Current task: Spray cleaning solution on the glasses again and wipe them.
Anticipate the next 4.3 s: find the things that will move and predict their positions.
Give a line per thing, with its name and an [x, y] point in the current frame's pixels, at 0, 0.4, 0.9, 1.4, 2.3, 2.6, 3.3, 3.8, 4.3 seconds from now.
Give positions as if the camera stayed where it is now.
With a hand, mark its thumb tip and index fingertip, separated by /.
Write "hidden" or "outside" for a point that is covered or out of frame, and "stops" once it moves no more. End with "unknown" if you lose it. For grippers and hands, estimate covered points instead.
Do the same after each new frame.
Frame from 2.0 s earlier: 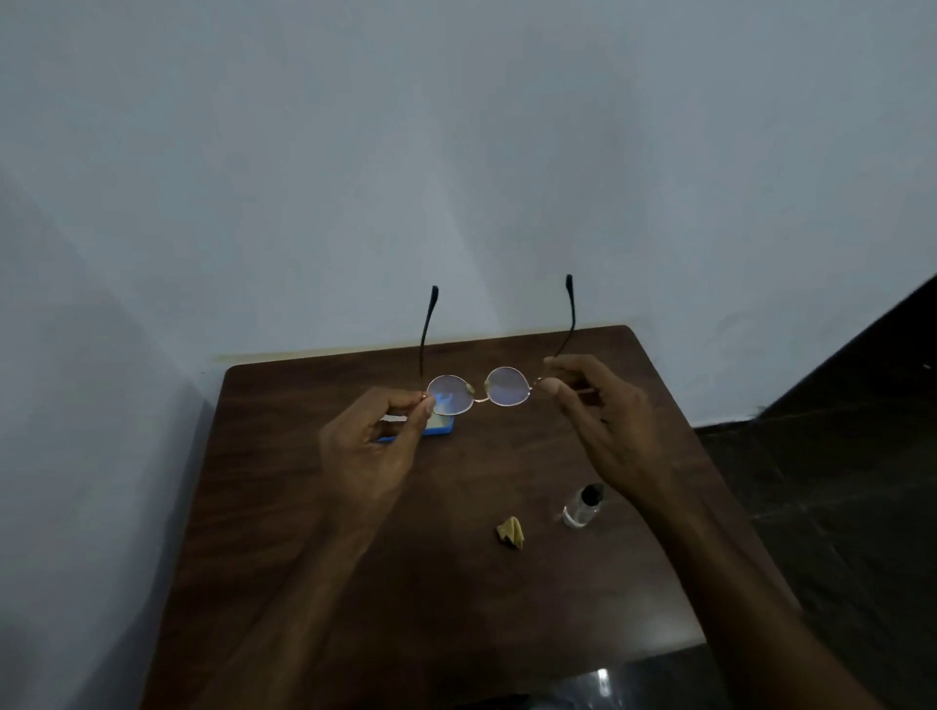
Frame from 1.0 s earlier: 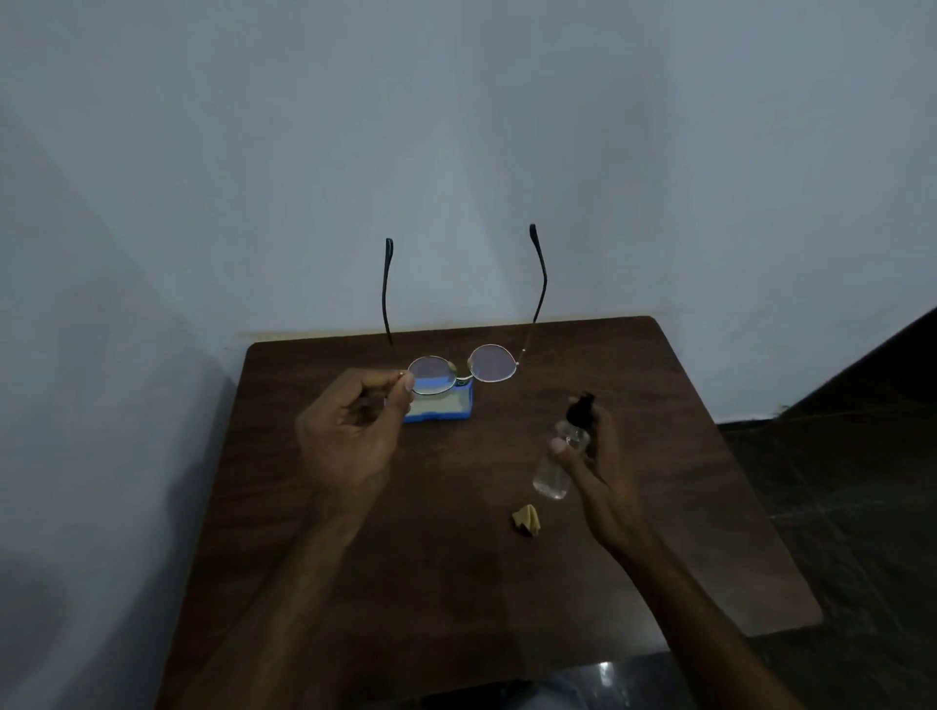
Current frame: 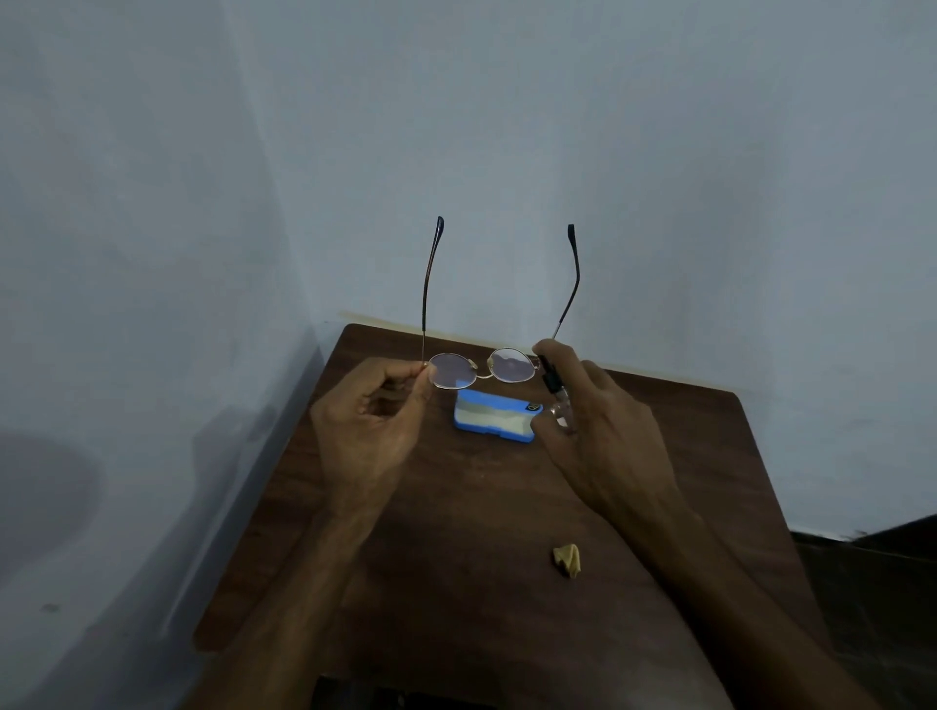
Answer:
metal-rimmed eyeglasses: [483, 373] [489, 372] [501, 374] [508, 372] [548, 400] [551, 407] [559, 414] [575, 400] [564, 387]
clear spray bottle with black nozzle: [564, 410] [566, 413] [546, 421] [546, 412] [671, 545] [672, 545] [674, 544] [674, 544] hidden
small yellow cleaning cloth: [567, 559] [567, 559] [567, 559] [567, 559] [567, 559] [567, 559] [556, 555] [541, 393] [526, 376]
left hand: [426, 374]/[417, 363] [431, 374]/[423, 358] [442, 375]/[432, 359] [449, 372]/[439, 356] [493, 393]/[487, 377] [497, 402]/[489, 385] [502, 405]/[495, 392] [512, 393]/[509, 381] [496, 390]/[491, 375]
right hand: [535, 413]/[539, 342] [536, 416]/[542, 344] [511, 425]/[519, 348] [510, 418]/[525, 346] [641, 543]/[665, 528] [635, 546]/[665, 531] [558, 553]/[561, 559] [541, 391]/[533, 377] [531, 378]/[527, 362]

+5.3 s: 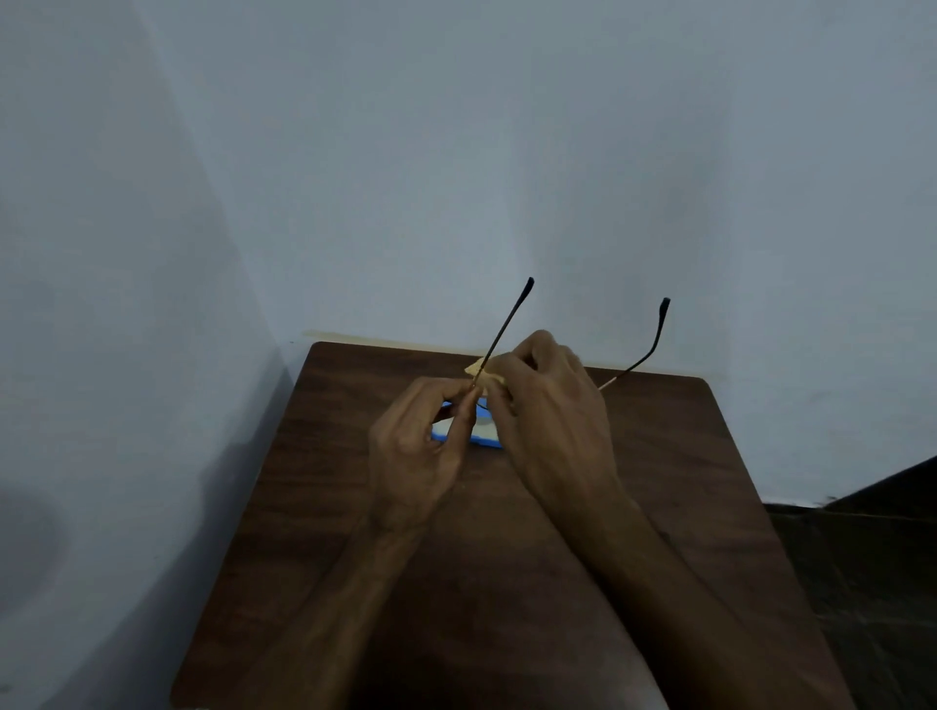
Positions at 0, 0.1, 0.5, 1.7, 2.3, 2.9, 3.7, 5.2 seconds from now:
metal-rimmed eyeglasses: [536, 392] [527, 390] [542, 391] [533, 398] [516, 393] [517, 396] [518, 389] [529, 376]
small yellow cleaning cloth: [485, 372] [487, 387] [499, 386] [496, 403] [545, 382] [528, 393] [544, 379] [556, 366]
left hand: [464, 407]/[453, 390] [462, 401]/[450, 386] [468, 406]/[458, 387] [463, 406]/[456, 392] [446, 392]/[438, 382] [451, 393]/[445, 384] [456, 392]/[450, 384] [468, 383]/[460, 374]
right hand: [492, 385]/[493, 376] [487, 400]/[486, 388] [506, 390]/[507, 383] [500, 406]/[504, 403] [561, 391]/[564, 391] [537, 407]/[543, 411] [557, 408]/[556, 395] [570, 395]/[572, 383]

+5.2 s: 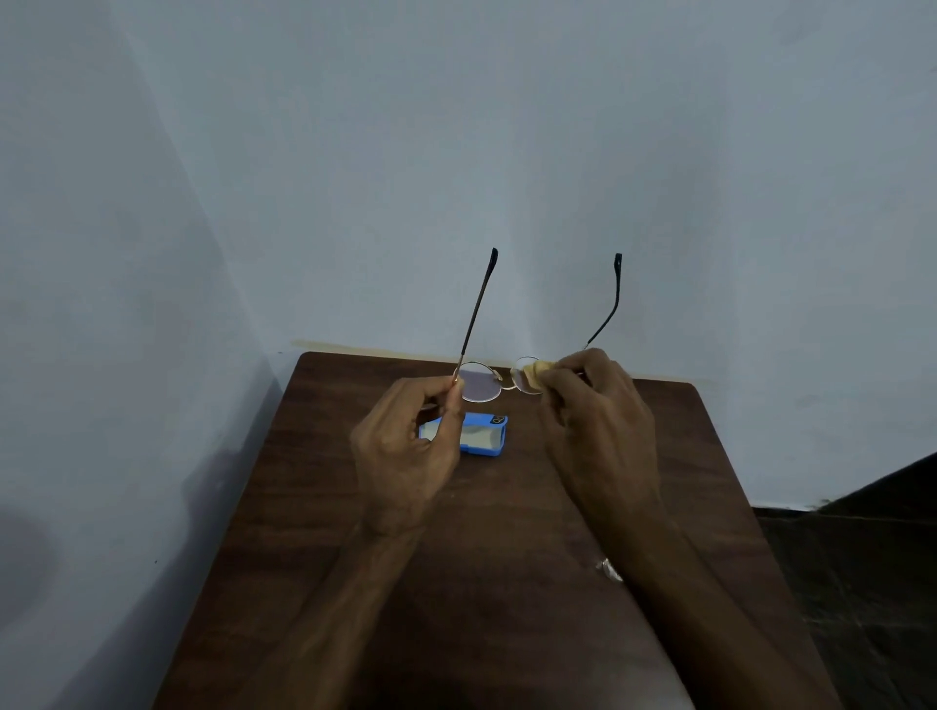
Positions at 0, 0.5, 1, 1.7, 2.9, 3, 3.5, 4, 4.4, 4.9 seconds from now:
metal-rimmed eyeglasses: [508, 385] [508, 374] [513, 364] [508, 372] [549, 351] [556, 351] [548, 336] [557, 359] stops
small yellow cleaning cloth: [536, 375] [529, 364] [526, 342] [511, 356] [516, 381] [520, 385] [549, 359] [564, 299] [570, 326] [553, 381]
left hand: [448, 392]/[439, 384] [449, 383]/[440, 373] [461, 387]/[446, 375] [453, 375]/[444, 369] [512, 404]/[523, 400] [516, 409]/[530, 403] [522, 410]/[536, 406] [544, 429]/[558, 426] [542, 427]/[550, 428] [530, 419]/[535, 421]
right hand: [550, 403]/[551, 391] [539, 395]/[539, 380] [545, 377]/[539, 359] [516, 389]/[514, 381] [537, 399]/[534, 380] [537, 405]/[534, 388] [568, 368]/[568, 364] [580, 317]/[586, 310] [583, 341]/[587, 332] [566, 397]/[567, 386]

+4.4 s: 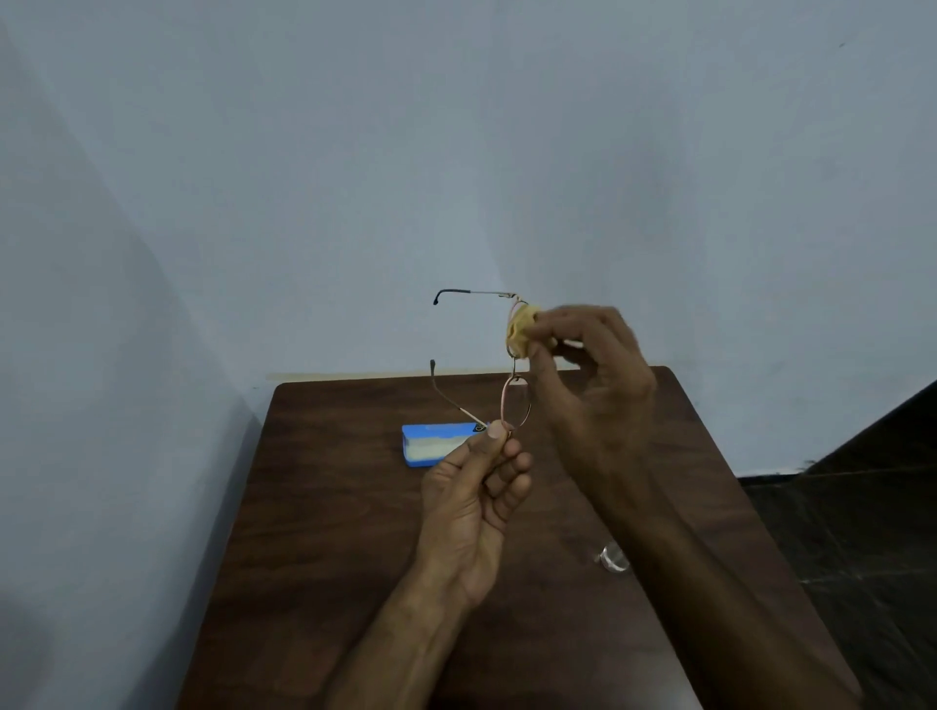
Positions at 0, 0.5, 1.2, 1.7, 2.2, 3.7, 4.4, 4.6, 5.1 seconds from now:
metal-rimmed eyeglasses: [515, 366] [511, 363] [533, 376] [540, 409] [532, 412] [548, 423] [502, 439] [503, 460] [496, 474]
small yellow cleaning cloth: [524, 331] [515, 386] [525, 361] [564, 366] [597, 380] [553, 396] [543, 508] [550, 571] [551, 576]
left hand: [510, 434]/[519, 433] [496, 428]/[504, 428] [483, 420]/[486, 430] [475, 420]/[477, 425] [465, 404]/[465, 411] [482, 408]/[481, 407] [445, 440]/[441, 431] [453, 463]/[447, 455] [445, 476]/[440, 470]
right hand: [539, 344]/[540, 335] [531, 400]/[529, 390] [534, 376]/[543, 359] [588, 372]/[597, 305] [615, 377]/[603, 329] [571, 383]/[558, 374] [548, 512]/[545, 502] [564, 582]/[552, 573] [565, 497]/[567, 481]

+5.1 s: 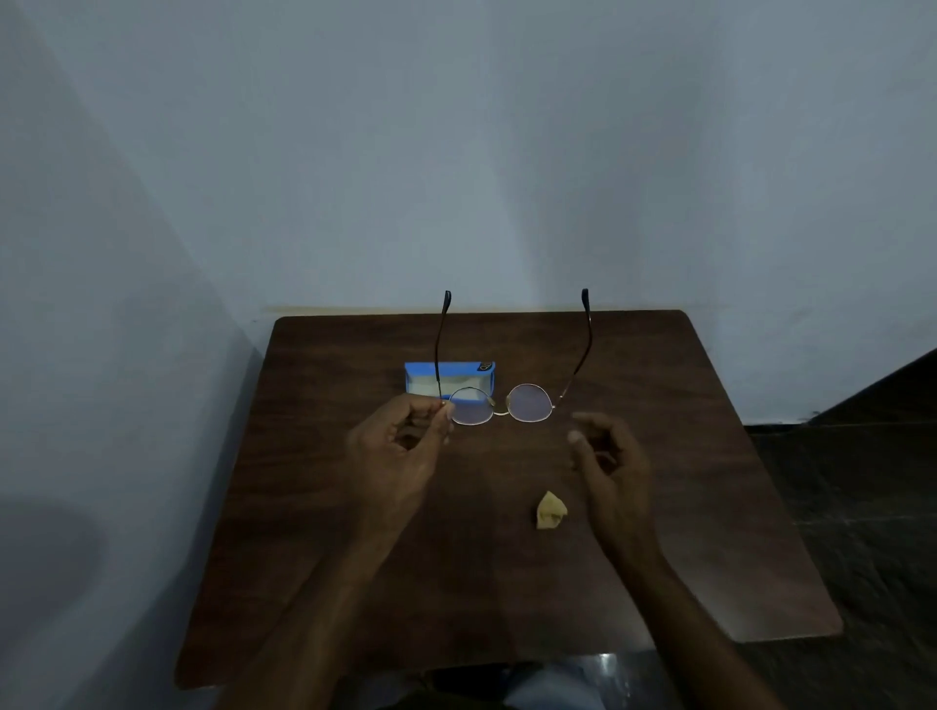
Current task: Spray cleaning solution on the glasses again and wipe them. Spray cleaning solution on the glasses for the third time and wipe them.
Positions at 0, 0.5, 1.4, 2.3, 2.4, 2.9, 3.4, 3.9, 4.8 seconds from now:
metal-rimmed eyeglasses: [501, 410] [493, 406] [498, 399] [512, 406] [510, 406] [513, 415] [506, 417] [489, 392] [481, 377]
clear spray bottle with black nozzle: [622, 488] [622, 488] [622, 488] [622, 488] [622, 488] [627, 488] [629, 489] [600, 456] [449, 455]
left hand: [447, 410]/[442, 405] [440, 405]/[435, 396] [436, 397]/[442, 381] [461, 395]/[461, 380] [460, 395]/[450, 371] [465, 413]/[457, 391] [457, 413]/[448, 390] [438, 388]/[428, 368] [434, 380]/[417, 358]
right hand: [571, 435]/[574, 420] [559, 383]/[552, 386] [552, 383]/[553, 361] [569, 391]/[573, 368] [568, 386]/[582, 349] [582, 410]/[601, 364] [614, 501]/[631, 476] [612, 440]/[573, 427] [457, 414]/[443, 362]

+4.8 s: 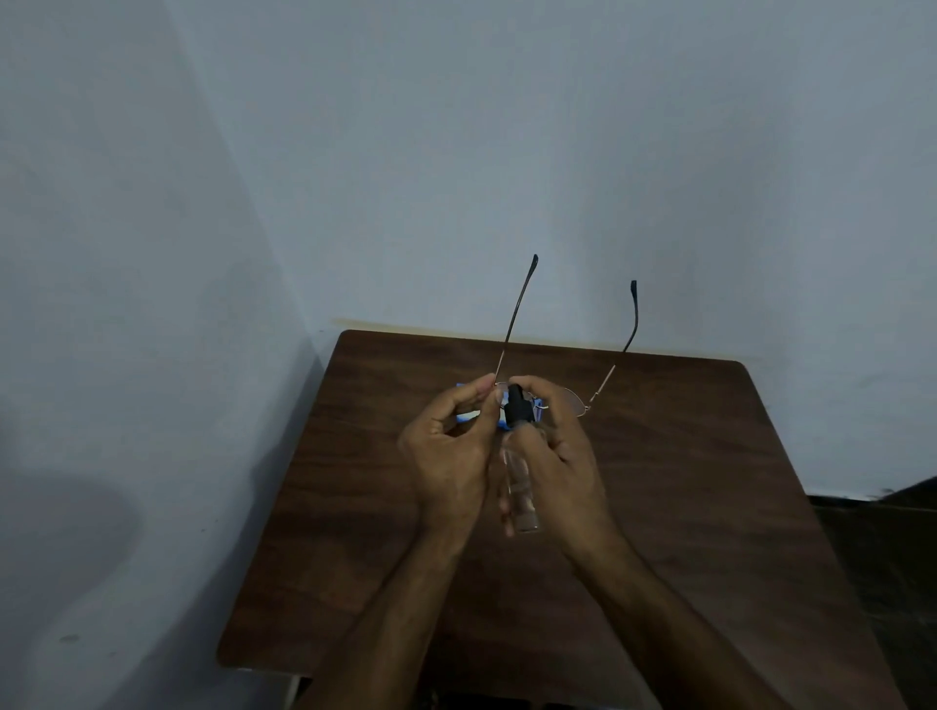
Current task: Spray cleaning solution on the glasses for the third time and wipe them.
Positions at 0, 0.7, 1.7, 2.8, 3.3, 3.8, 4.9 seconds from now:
metal-rimmed eyeglasses: [542, 401] [536, 398] [497, 372] [501, 383] [505, 382] [517, 400] [534, 413]
clear spray bottle with black nozzle: [520, 463] [526, 437] [605, 441] [623, 339] [653, 470] [663, 537] [665, 539]
left hand: [497, 399]/[483, 376] [486, 398]/[472, 375] [445, 369]/[430, 347] [447, 376]/[432, 354] [454, 376]/[444, 357] [466, 391]/[459, 373] [485, 398]/[474, 376]
right hand: [517, 432]/[508, 381] [518, 408]/[521, 355] [593, 412]/[618, 359] [599, 319]/[621, 262] [631, 451]/[654, 425] [639, 526]/[665, 514] [592, 533]/[590, 538]

